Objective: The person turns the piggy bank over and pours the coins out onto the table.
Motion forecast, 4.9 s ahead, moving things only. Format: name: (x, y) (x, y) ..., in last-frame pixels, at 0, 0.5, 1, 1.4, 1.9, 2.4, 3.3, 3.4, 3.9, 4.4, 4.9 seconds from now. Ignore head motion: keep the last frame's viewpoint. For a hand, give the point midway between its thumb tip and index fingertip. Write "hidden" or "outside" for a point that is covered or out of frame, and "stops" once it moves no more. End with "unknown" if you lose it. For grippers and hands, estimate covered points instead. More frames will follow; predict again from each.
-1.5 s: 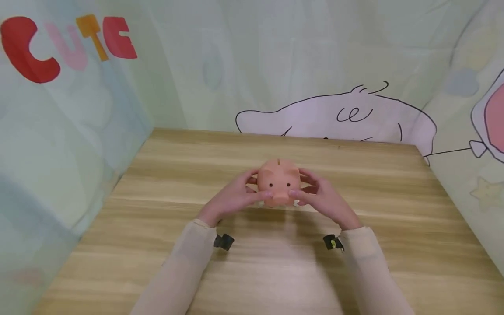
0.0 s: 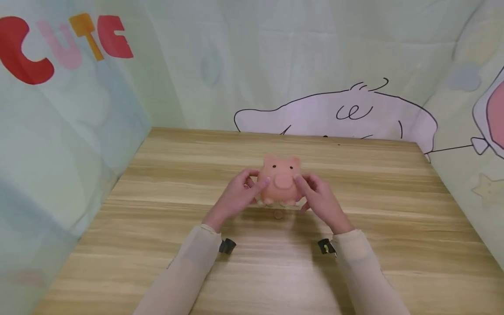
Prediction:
pink piggy bank: (280, 180) (279, 193) (279, 182) (277, 183) (276, 179) (279, 181) (278, 187) (277, 186) (278, 179) (277, 184) (277, 175)

